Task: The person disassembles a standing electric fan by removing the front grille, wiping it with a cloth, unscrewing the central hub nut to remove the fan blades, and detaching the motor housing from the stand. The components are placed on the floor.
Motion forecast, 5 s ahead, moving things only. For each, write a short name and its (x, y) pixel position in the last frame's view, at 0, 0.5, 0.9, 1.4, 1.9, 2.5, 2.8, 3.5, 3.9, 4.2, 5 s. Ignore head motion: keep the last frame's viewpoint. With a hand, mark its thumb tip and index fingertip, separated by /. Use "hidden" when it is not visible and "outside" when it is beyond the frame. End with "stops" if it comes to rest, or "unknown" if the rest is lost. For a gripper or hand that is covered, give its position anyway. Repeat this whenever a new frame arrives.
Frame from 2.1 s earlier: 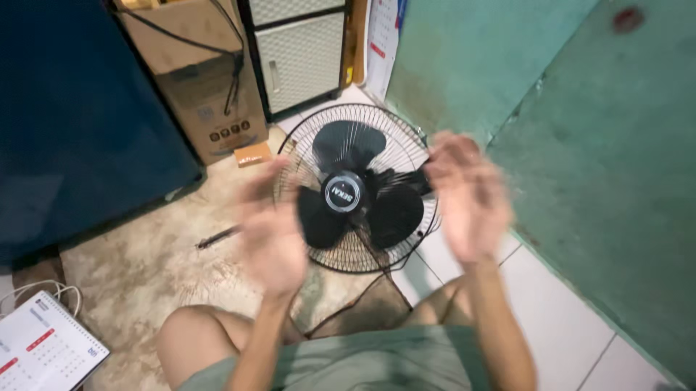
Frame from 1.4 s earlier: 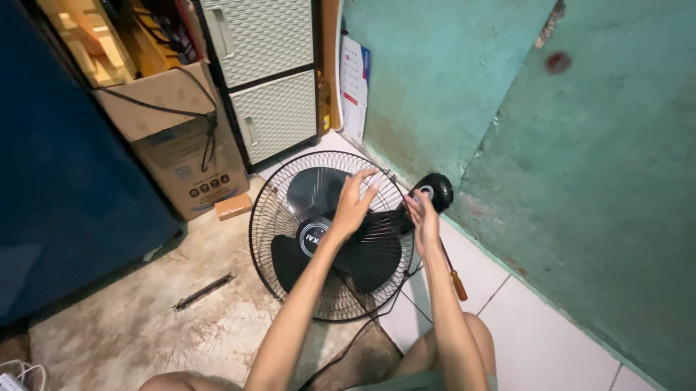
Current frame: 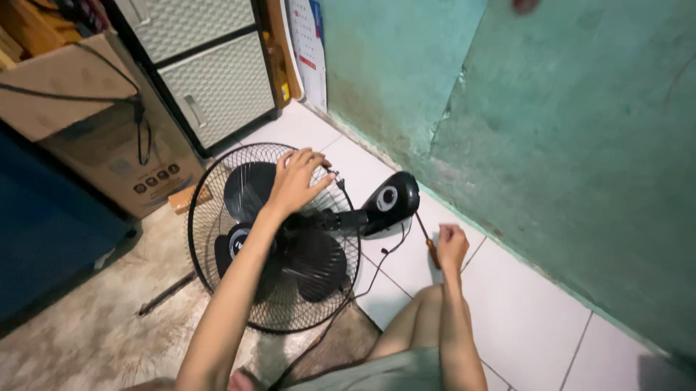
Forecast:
black wire front fan grille: (259, 239) (256, 243) (256, 246) stops
orange-handled screwdriver: (428, 242) (430, 236) (401, 214) (373, 234) (375, 234) (377, 233) (373, 232) (376, 230) stops
black fan body with blades: (299, 230) (295, 232) (294, 235) (287, 241) (286, 241) (284, 238) (284, 239) (283, 238) (285, 241) (285, 243) (288, 245)
left hand: (333, 178)/(327, 167) (324, 167)/(320, 163) (327, 167)/(321, 168) (326, 175)/(321, 174) (324, 175)/(323, 175) (322, 175)/(323, 171) (320, 175)/(323, 172) (319, 177)/(323, 175) (318, 178)/(321, 174) (317, 177)/(323, 172) (323, 186)/(327, 168)
right hand: (443, 227)/(442, 223) (426, 237)/(438, 233) (405, 232)/(407, 226) (381, 246)/(379, 233) (382, 246)/(380, 233) (393, 240)/(382, 242) (388, 237)/(380, 247) (383, 241)/(390, 240) (381, 244)/(393, 225) (400, 228)/(395, 239) (404, 232)/(384, 241)

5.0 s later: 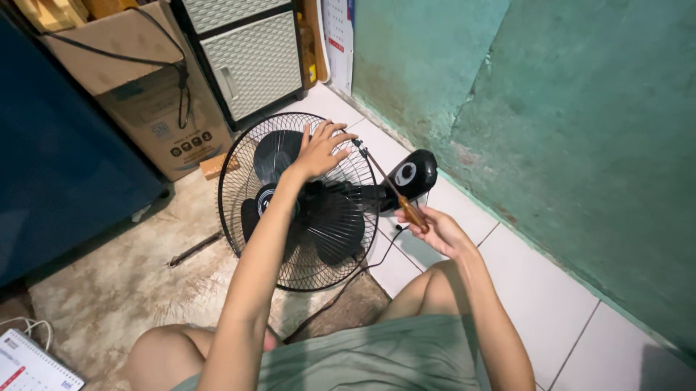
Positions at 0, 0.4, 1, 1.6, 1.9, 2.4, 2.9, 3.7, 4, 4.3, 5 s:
right hand: (422, 204)/(402, 210) (414, 209)/(402, 221) (412, 208)/(417, 207) (420, 206)/(413, 215) (414, 207)/(412, 214) (403, 210)/(414, 205) (414, 206)/(413, 208) (417, 195)/(412, 205) (415, 202)/(419, 197) (406, 206)/(413, 197) (402, 210)/(408, 203)

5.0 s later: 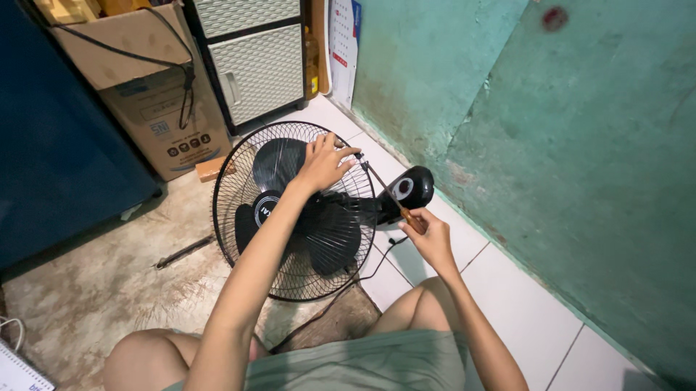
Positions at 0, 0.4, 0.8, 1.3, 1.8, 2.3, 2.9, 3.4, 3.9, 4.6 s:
black wire front fan grille: (280, 211) (280, 211) (279, 211) (280, 212) (280, 211) (280, 211) (279, 211) (280, 208) (287, 202) (288, 195)
orange-handled screwdriver: (397, 203) (400, 202) (397, 203) (397, 205) (397, 204) (398, 204) (396, 205) (395, 203) (458, 213) (438, 219)
left hand: (354, 165)/(359, 152) (353, 165)/(359, 153) (352, 165)/(358, 152) (353, 166)/(358, 153) (353, 165)/(357, 153) (353, 166)/(357, 153) (352, 166)/(357, 152) (352, 164)/(356, 151) (355, 160)/(360, 146) (353, 163)/(346, 142)
right hand: (403, 223)/(409, 216) (410, 220)/(413, 206) (408, 224)/(409, 209) (405, 217)/(406, 211) (411, 225)/(405, 206) (405, 222)/(409, 211) (406, 218)/(408, 218) (401, 217)/(406, 211) (458, 223)/(464, 227) (436, 222)/(445, 221)

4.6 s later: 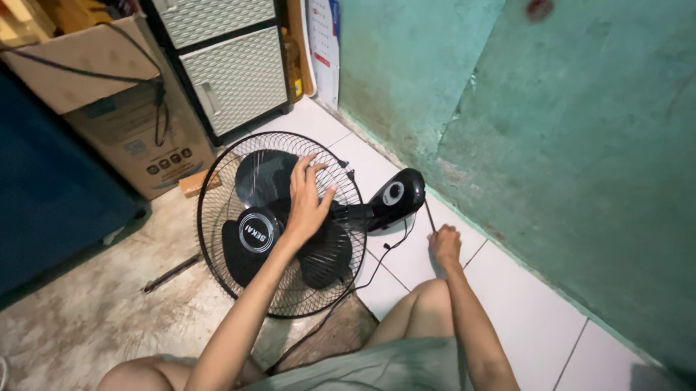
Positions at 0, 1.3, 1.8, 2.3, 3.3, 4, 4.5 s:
black wire front fan grille: (266, 229) (265, 244) (247, 253) (229, 281) (153, 342) (135, 338) (151, 292)
black fan body with blades: (304, 222) (306, 231) (305, 231) (293, 239) stops
left hand: (334, 188)/(324, 166) (346, 205)/(314, 185) (320, 212)/(284, 188) (206, 213)/(169, 200) (97, 291)/(47, 293) outside/(6, 342) (97, 265)/(106, 265)
right hand: (431, 233)/(441, 231) (350, 173)/(351, 177) (348, 178)/(352, 176) (305, 260)/(279, 269) (267, 320)/(269, 307) (252, 362)/(243, 356) (252, 325)/(244, 308)

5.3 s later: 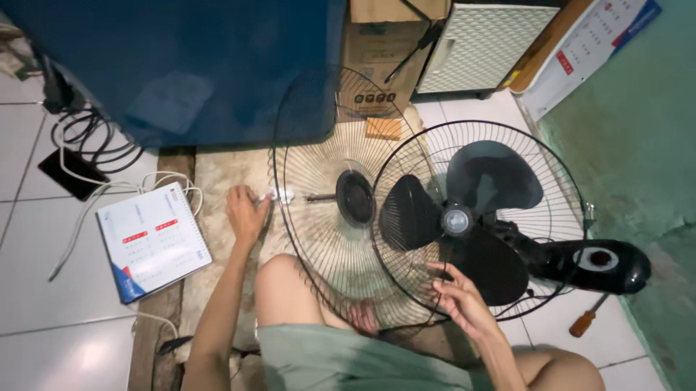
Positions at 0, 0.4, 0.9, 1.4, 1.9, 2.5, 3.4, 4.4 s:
black wire front fan grille: (356, 198) (351, 198) (327, 208) (314, 218) (313, 217) (316, 219) (320, 222) (315, 219)
small white cloth: (280, 197) (274, 204) (167, 202) (290, 218) (308, 214) (313, 214) (321, 220) (363, 198)
white spiral desk calendar: (153, 241) (153, 241) (153, 241) (153, 241) (153, 241) (153, 241) (160, 246) (111, 277)
left hand: (266, 199)/(252, 194) (281, 207)/(283, 196) (174, 191)/(162, 188) (284, 213)/(284, 197) (301, 215)/(302, 205) (303, 218)/(305, 207) (244, 211)/(237, 193) (234, 223)/(230, 228)
right hand: (434, 283)/(427, 265) (438, 284)/(431, 267) (418, 271)/(416, 256) (383, 267)/(387, 254) (377, 266)/(382, 254) (379, 267)/(386, 251) (391, 261)/(401, 242) (368, 205)/(364, 198)

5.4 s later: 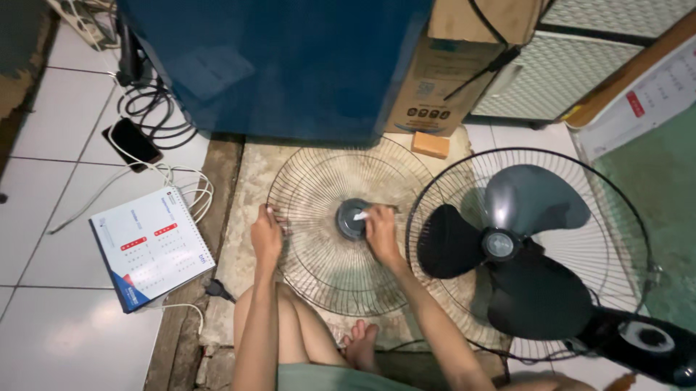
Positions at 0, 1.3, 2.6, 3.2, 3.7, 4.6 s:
small white cloth: (362, 216) (395, 177) (326, 190) (311, 224) (321, 222) (321, 278)
left hand: (270, 208)/(278, 209) (275, 206)/(269, 199) (274, 205)/(277, 197) (264, 206)/(266, 198) (262, 208)/(264, 201) (266, 209)/(268, 204)
right hand: (373, 219)/(370, 213) (388, 188)/(402, 171) (333, 197)/(328, 192) (315, 232)/(316, 228) (328, 225)/(330, 222) (328, 272)/(328, 274)

